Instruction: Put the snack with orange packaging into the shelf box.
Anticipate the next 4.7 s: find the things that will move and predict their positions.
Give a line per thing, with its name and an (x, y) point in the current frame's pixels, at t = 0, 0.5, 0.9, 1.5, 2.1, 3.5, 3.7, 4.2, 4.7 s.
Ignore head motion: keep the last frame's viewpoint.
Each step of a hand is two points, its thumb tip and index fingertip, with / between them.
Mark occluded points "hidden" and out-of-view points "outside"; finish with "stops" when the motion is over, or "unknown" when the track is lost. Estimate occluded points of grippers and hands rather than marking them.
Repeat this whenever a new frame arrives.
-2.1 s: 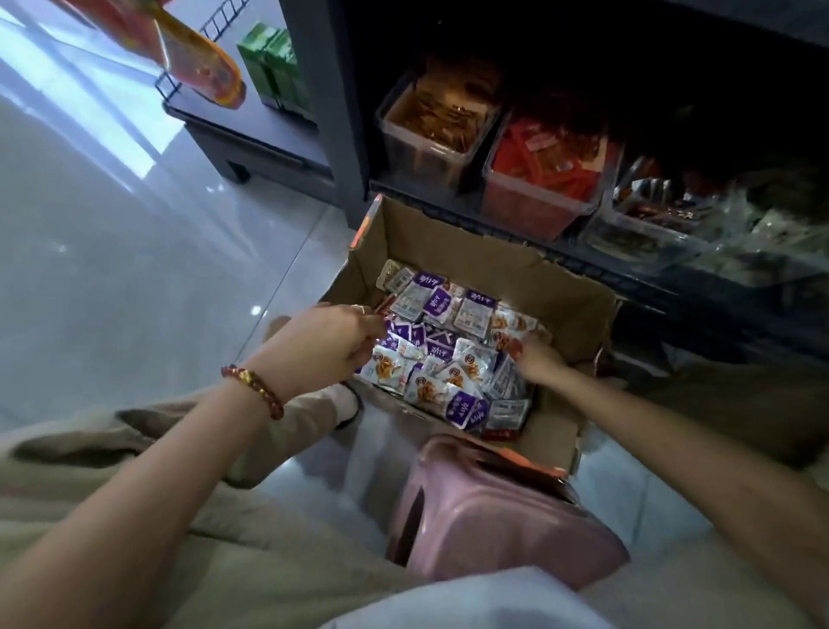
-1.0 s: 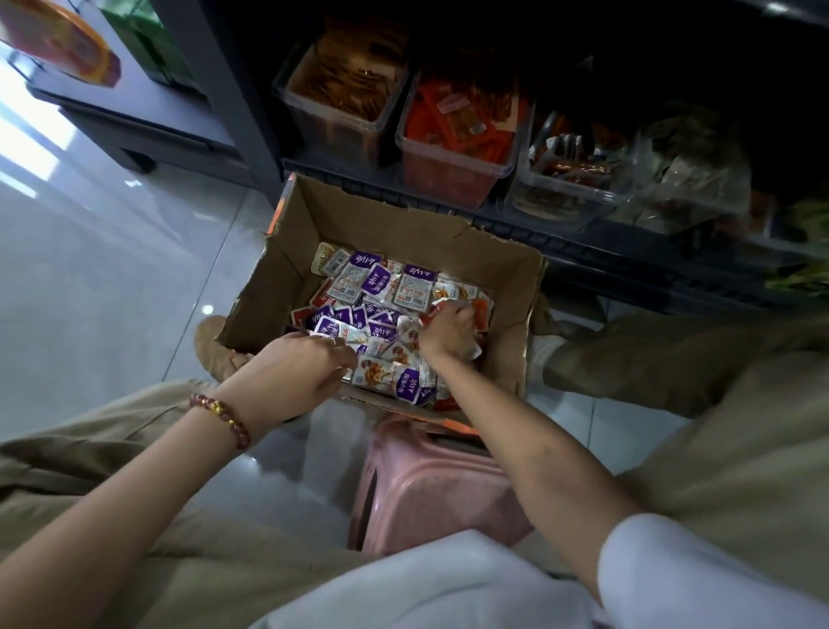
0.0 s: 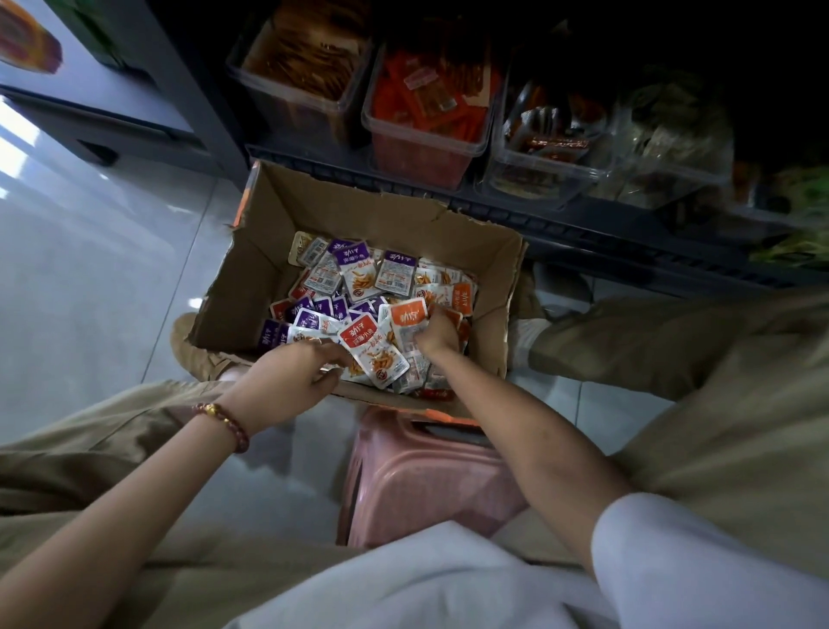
orange and white snack packet: (411, 327) (334, 315) (318, 324) (293, 315) (320, 305) outside outside outside hidden
orange and white snack packet: hidden hidden hidden (347, 343) (412, 277) (418, 0) outside outside hidden
left hand: (335, 368)/(352, 358) (338, 330)/(332, 304) (321, 336)/(301, 296) (296, 318)/(296, 297) (304, 313)/(296, 305) outside outside outside unknown
right hand: (417, 328)/(422, 315) (335, 308)/(331, 306) (408, 322)/(426, 317) (366, 347)/(348, 340) (430, 255)/(414, 247) outside outside outside unknown

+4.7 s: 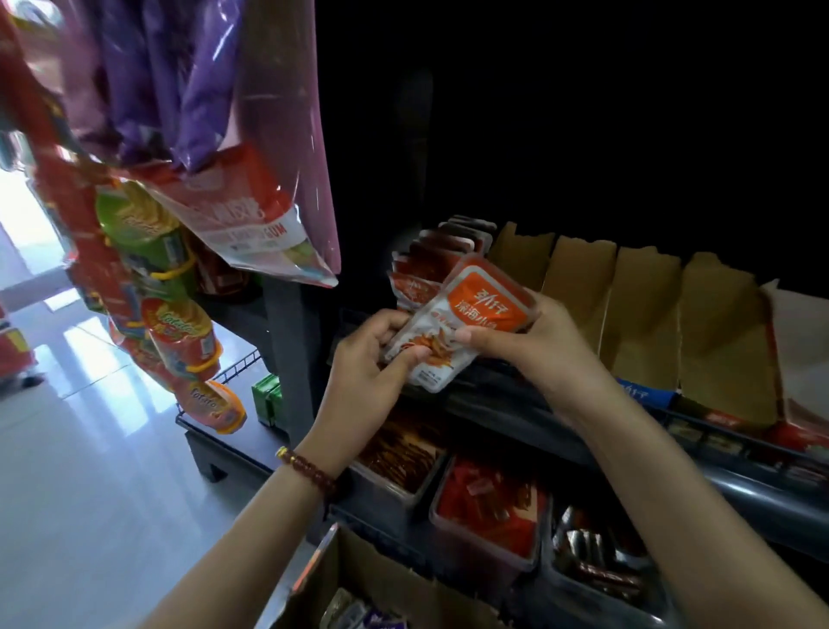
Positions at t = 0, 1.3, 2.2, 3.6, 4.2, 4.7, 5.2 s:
orange and white snack packet: (456, 319) (455, 300) (422, 278) (408, 267) (414, 269) (422, 290) (427, 282)
orange and white snack packet: (459, 327) (454, 306) (422, 287) (400, 278) (408, 278) (415, 300) (423, 290)
left hand: (430, 342)/(430, 326) (407, 364)/(414, 317) (402, 366)/(421, 318) (416, 365)/(419, 315) (418, 367)/(423, 309) (419, 318)/(383, 271) (428, 294)/(419, 255)
right hand: (452, 331)/(464, 300) (455, 313)/(465, 287) (452, 302)/(442, 275) (402, 274)/(409, 250) (414, 275)/(417, 270) (420, 299)/(472, 248) (420, 290)/(447, 244)

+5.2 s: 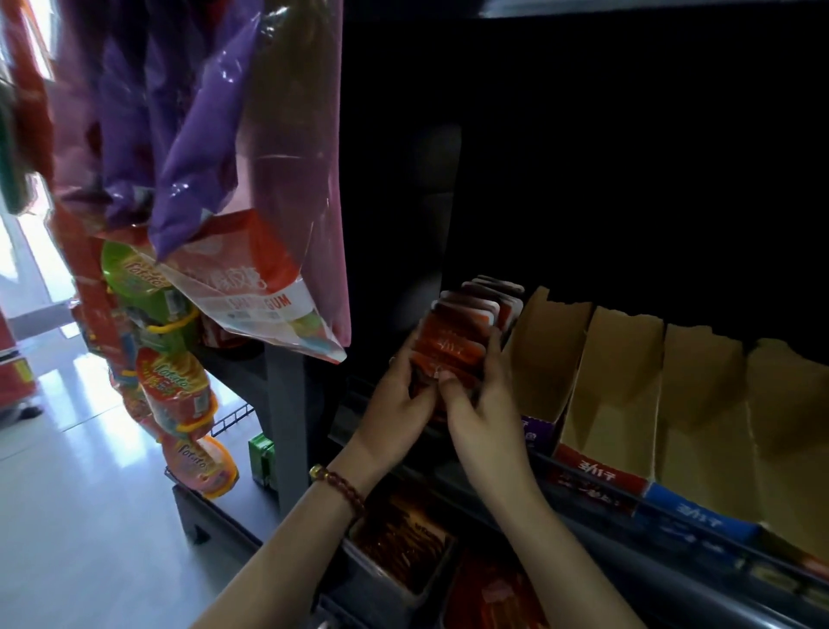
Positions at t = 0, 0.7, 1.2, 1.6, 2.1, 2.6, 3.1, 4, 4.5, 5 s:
left hand: (447, 372)/(440, 326) (444, 357)/(443, 337) (442, 353)/(441, 342) (396, 420)/(378, 369) outside outside outside outside outside outside
right hand: (439, 370)/(472, 317) (462, 354)/(484, 337) (458, 350)/(481, 335) (502, 399)/(502, 385) outside outside outside outside outside outside

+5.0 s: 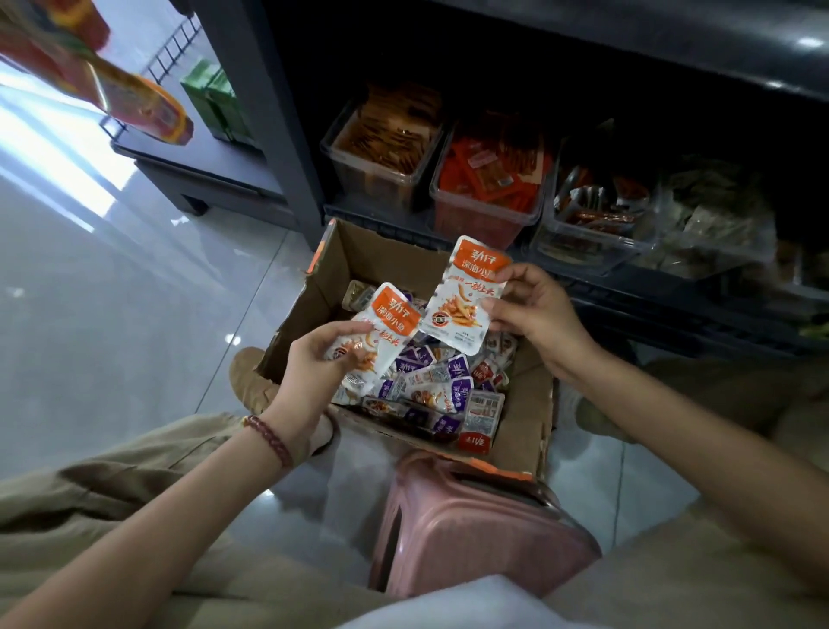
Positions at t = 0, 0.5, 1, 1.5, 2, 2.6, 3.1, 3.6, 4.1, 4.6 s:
orange and white snack packet: (376, 337) (412, 278) (438, 195) outside outside outside outside outside outside outside
orange and white snack packet: (465, 294) (434, 295) (446, 224) outside outside outside outside outside outside outside
left hand: (366, 349)/(373, 330) (403, 287)/(411, 298) (432, 233)/(430, 192) outside outside outside outside outside outside outside
right hand: (480, 302)/(494, 281) (442, 313)/(461, 236) (472, 176)/(463, 157) outside outside outside outside outside outside outside

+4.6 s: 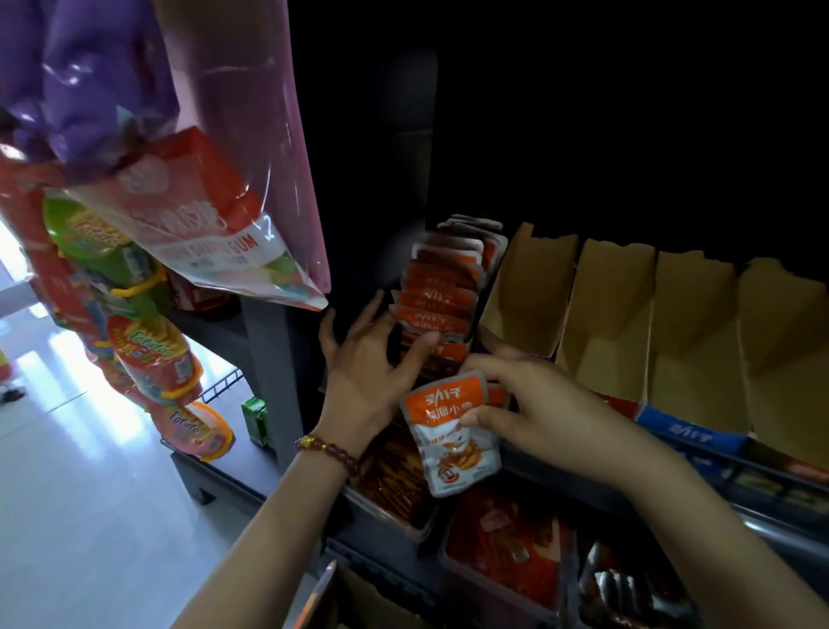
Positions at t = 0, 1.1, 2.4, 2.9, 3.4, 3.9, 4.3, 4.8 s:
orange and white snack packet: (470, 431) (475, 421) (475, 361) (482, 335) (501, 331) (517, 329) (508, 271) (471, 274)
orange and white snack packet: (452, 433) (445, 427) (451, 367) (475, 339) (512, 335) (524, 341) (514, 275) (468, 274)
left hand: (436, 332)/(420, 308) (426, 318)/(414, 341) (401, 323)/(411, 352) (410, 315)/(419, 345) (425, 308)/(429, 326) (422, 310)/(426, 332) (419, 308)/(423, 322) (433, 334)/(430, 330)
right hand: (453, 414)/(450, 398) (453, 409)/(444, 386) (463, 341)/(463, 315) (497, 326)/(477, 282) (481, 317)/(547, 261) (529, 327)/(498, 305) (526, 270)/(508, 240) (472, 267)/(463, 245)

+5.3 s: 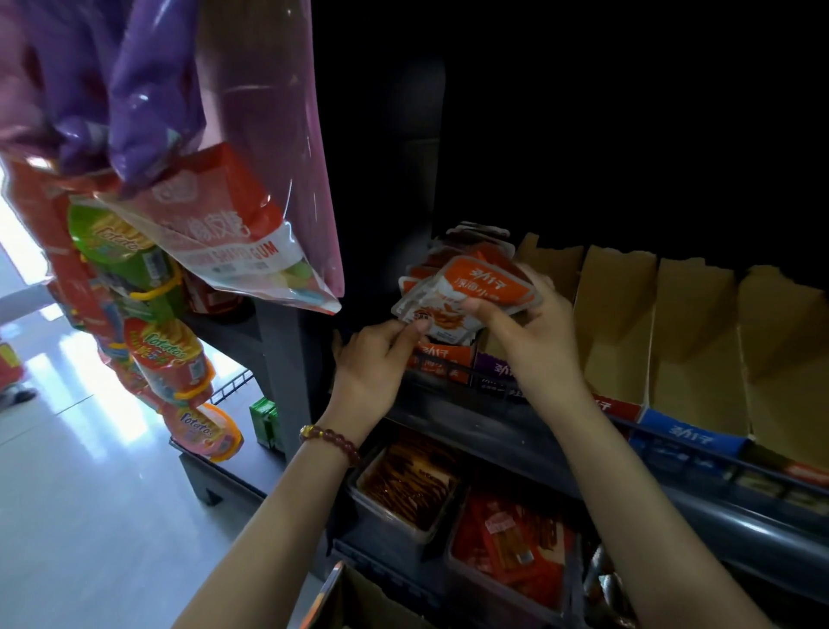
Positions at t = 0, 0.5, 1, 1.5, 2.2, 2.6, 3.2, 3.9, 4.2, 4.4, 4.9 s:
orange and white snack packet: (466, 293) (470, 315) (464, 316) (458, 319) (452, 318) (455, 318) (449, 316) (449, 313) (448, 316) (445, 312) (451, 297)
orange and white snack packet: (465, 298) (470, 323) (464, 324) (459, 327) (452, 327) (455, 328) (449, 323) (450, 320) (448, 323) (446, 320) (451, 305)
left hand: (423, 312)/(428, 345) (427, 323)/(431, 323) (438, 329)/(432, 321) (430, 333)/(418, 327) (432, 332)/(417, 322) (405, 334)/(414, 325) (401, 330)/(413, 316) (417, 331)/(407, 331) (421, 328)/(409, 325) (424, 326)/(415, 292) (492, 352)/(424, 318)
right hand: (458, 298)/(476, 262) (479, 327)/(474, 292) (491, 345)/(478, 277) (487, 338)/(463, 293) (477, 341)/(454, 294) (438, 329)/(453, 299) (471, 316)/(454, 275) (469, 310)/(451, 275) (477, 317)/(460, 291) (469, 302)/(449, 271) (457, 285)/(445, 270)

